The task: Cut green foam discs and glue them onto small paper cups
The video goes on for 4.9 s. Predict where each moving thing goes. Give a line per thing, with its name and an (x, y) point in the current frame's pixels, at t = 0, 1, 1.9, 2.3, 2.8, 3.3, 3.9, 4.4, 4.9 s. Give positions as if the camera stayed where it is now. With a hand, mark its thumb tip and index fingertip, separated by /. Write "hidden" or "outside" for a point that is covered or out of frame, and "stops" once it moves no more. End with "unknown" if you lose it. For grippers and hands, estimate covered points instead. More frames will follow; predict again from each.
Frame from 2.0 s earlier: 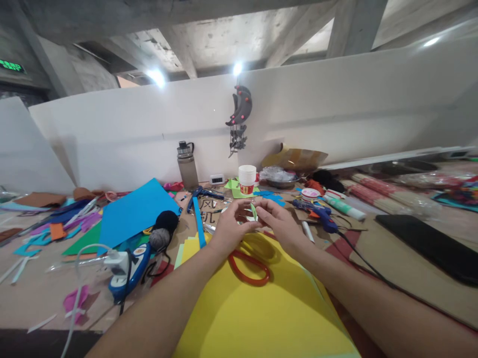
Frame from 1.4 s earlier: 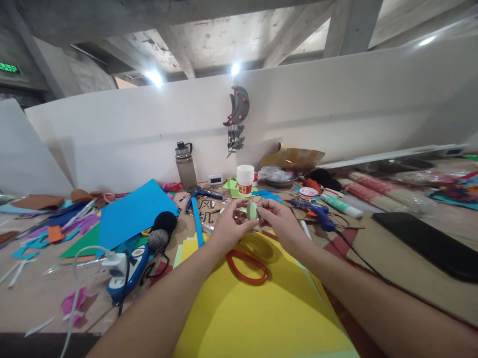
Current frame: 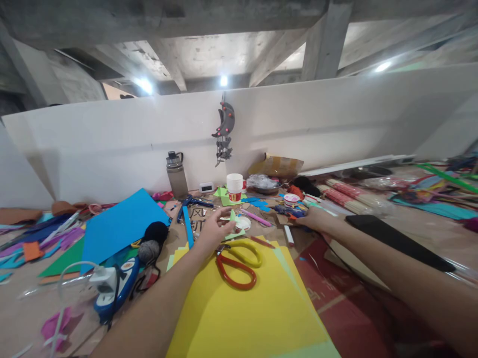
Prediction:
blue hot glue gun: (294, 212) (263, 206) (264, 208) (264, 207) (264, 209) (265, 210) (263, 213) (267, 212) (268, 211)
left hand: (237, 221)/(233, 209) (233, 216)/(227, 208) (237, 221)/(230, 210) (236, 221)/(231, 210) (236, 222)/(230, 210) (233, 220)/(226, 205) (234, 220)/(229, 208) (226, 215)/(220, 213) (228, 218)/(225, 212)
right hand: (294, 220)/(305, 221) (259, 221)/(259, 218) (261, 221)/(256, 214) (262, 221)/(256, 214) (260, 223)/(255, 213) (260, 225)/(254, 216) (260, 226)/(254, 217) (261, 227)/(255, 219) (262, 225)/(254, 214)

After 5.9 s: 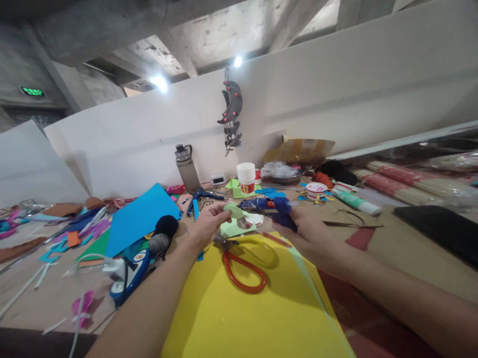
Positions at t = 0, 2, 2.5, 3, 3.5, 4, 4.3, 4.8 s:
light green foam disc: (232, 210) (233, 210) (235, 209) (242, 212) (241, 211) (245, 207) (242, 211) (246, 216)
blue hot glue gun: (277, 206) (305, 204) (319, 216) stops
left hand: (232, 211)/(233, 207) (236, 216)/(229, 206) (242, 215)/(233, 206) (244, 218)/(239, 208) (242, 215)/(236, 205) (234, 204)/(241, 208) (245, 214)/(242, 214) (251, 220)/(247, 220)
right hand: (272, 221)/(266, 210) (296, 203)/(305, 205) (243, 209)/(243, 211) (247, 207)/(248, 210) (249, 204)/(246, 205) (251, 208)/(255, 214) (245, 211)/(248, 215) (246, 209)/(253, 218)

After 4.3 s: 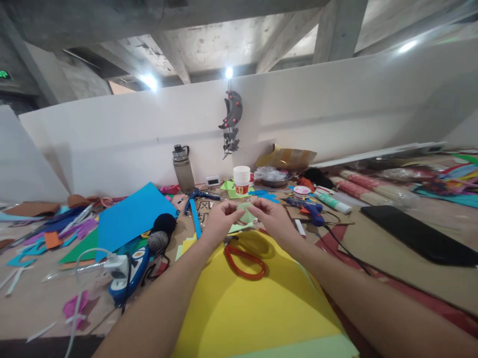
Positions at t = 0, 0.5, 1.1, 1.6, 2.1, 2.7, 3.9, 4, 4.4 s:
left hand: (249, 209)/(244, 210) (253, 215)/(248, 216) (250, 211)/(246, 214) (245, 208)/(245, 204) (252, 217)/(251, 199) (250, 215)/(247, 199) (247, 217)/(246, 198) (246, 218)/(245, 198) (247, 208)/(242, 208)

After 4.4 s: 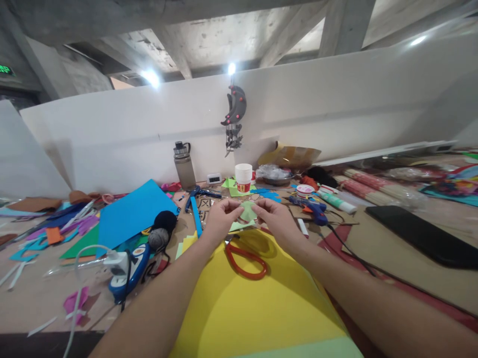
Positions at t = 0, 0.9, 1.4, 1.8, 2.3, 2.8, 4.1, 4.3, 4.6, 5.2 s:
light green foam disc: (248, 210) (246, 207) (230, 202) (223, 197) (236, 226) (246, 223) (232, 227) stops
red-handled scissors: (240, 257) (240, 257) (240, 257) (240, 257) (240, 257) (240, 257) (240, 257) (240, 257) (238, 255) (250, 209)
light green foam sheet with round cutouts: (240, 225) (240, 225) (240, 225) (220, 221) (242, 191) (251, 189) (218, 193) (207, 186) (202, 184) (198, 178)
left hand: (249, 206)/(244, 207) (243, 203)/(241, 201) (228, 196)/(226, 199) (221, 195)/(218, 193) (237, 211)/(237, 210) (245, 216)/(243, 218) (217, 194)/(214, 195) (208, 190)/(204, 190) (203, 186)/(200, 184) (196, 180)/(195, 180)
right hand: (252, 204)/(253, 208) (254, 200)/(250, 204) (247, 215)/(247, 218) (241, 227)/(241, 227) (253, 204)/(252, 204) (253, 203)/(253, 203) (247, 207)/(246, 199) (243, 252)/(240, 241) (250, 258)/(240, 242) (244, 221)/(238, 198)

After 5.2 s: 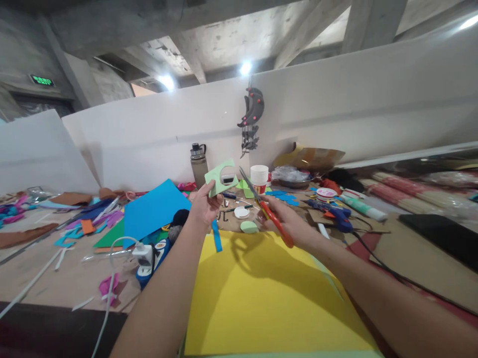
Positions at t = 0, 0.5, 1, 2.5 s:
red-handled scissors: (267, 210) (268, 218) stops
light green foam sheet with round cutouts: (220, 178) (236, 188) (242, 191) (242, 192)
left hand: (214, 180)/(213, 180) (232, 186)/(230, 183) (244, 189)/(240, 186) (244, 189)/(242, 188)
right hand: (262, 221)/(255, 198) (256, 223)/(249, 213) (257, 220)/(257, 222) (254, 222)/(250, 214)

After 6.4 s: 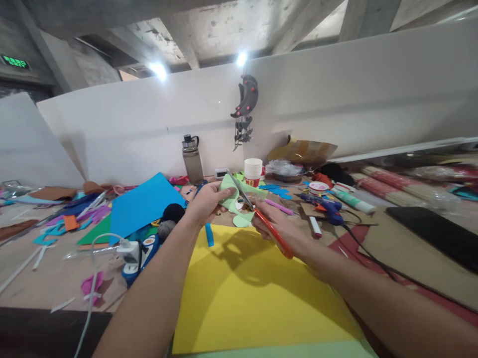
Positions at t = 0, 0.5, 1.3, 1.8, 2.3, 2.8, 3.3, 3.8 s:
right hand: (248, 214)/(248, 216) (249, 212)/(250, 211) (245, 212)/(241, 209) (242, 215)/(246, 212) (244, 215)/(248, 213) (244, 216)/(250, 217) stops

